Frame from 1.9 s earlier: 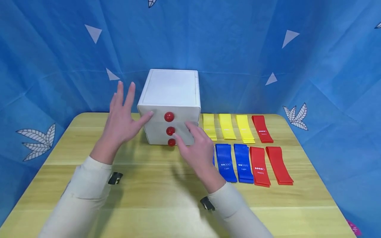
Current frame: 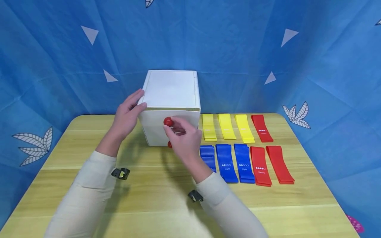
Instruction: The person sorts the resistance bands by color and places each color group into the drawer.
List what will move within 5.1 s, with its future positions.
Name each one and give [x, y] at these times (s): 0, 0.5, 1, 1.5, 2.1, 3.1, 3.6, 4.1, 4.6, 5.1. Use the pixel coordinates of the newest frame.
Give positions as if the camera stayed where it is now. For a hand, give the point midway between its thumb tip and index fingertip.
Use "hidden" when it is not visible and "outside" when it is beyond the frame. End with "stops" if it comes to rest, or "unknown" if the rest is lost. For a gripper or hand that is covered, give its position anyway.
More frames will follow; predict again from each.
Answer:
white drawer with red knob: [169, 118] [168, 124] [167, 132] [166, 140] [166, 147] stops
right hand: [168, 121] [168, 130] [167, 140] [166, 149] [166, 156] [207, 161] [210, 145] [205, 142] [205, 144] [207, 146]

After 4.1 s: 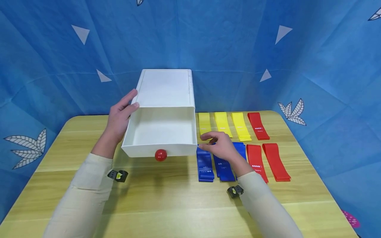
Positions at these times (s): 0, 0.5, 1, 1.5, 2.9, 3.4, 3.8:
blue resistance band: [205, 163] [205, 163] [205, 163] [205, 164] [205, 162] [206, 151] [209, 144]
right hand: [201, 141] [201, 143] [203, 145] [203, 148] [208, 147] [212, 141] [219, 130]

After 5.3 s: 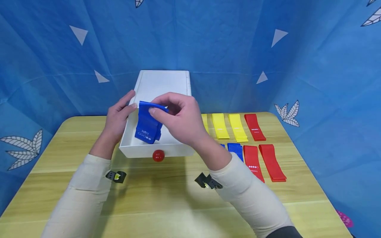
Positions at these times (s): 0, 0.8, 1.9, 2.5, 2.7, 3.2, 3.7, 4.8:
blue resistance band: [148, 123] [153, 131] [169, 130] stops
blue resistance band: [223, 146] [223, 146] [223, 146] [223, 146] [223, 146] [223, 146] [223, 146] [220, 164]
right hand: [155, 107] [157, 117] [195, 111] [212, 121] [216, 126] [219, 138] [219, 142] [220, 146]

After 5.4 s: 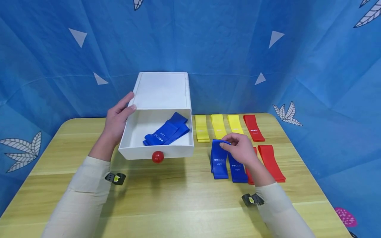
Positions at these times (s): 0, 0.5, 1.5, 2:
blue resistance band: [219, 159] [218, 146] [224, 111] [207, 90]
right hand: [222, 142] [223, 134] [235, 95] [220, 70]

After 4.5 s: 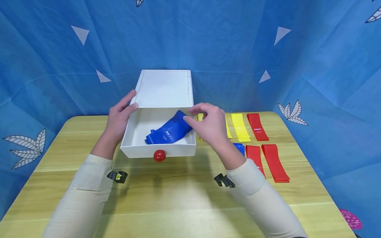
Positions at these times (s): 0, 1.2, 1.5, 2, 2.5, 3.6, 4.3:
blue resistance band: [240, 149] [240, 149] [240, 149] [240, 149] [240, 149] [239, 162] [237, 158]
right hand: [188, 114] [228, 119] [233, 124] [236, 135] [237, 141] [239, 146] [242, 142]

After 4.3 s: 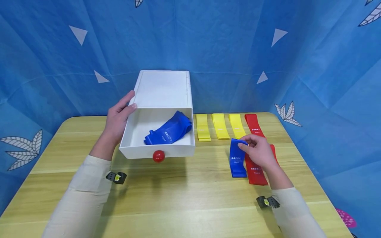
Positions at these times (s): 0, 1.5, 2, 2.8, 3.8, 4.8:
blue resistance band: [238, 158] [228, 104] [203, 85] [144, 124] [166, 132] [167, 130]
right hand: [241, 142] [238, 92] [216, 72] [151, 109] [179, 116] [195, 147]

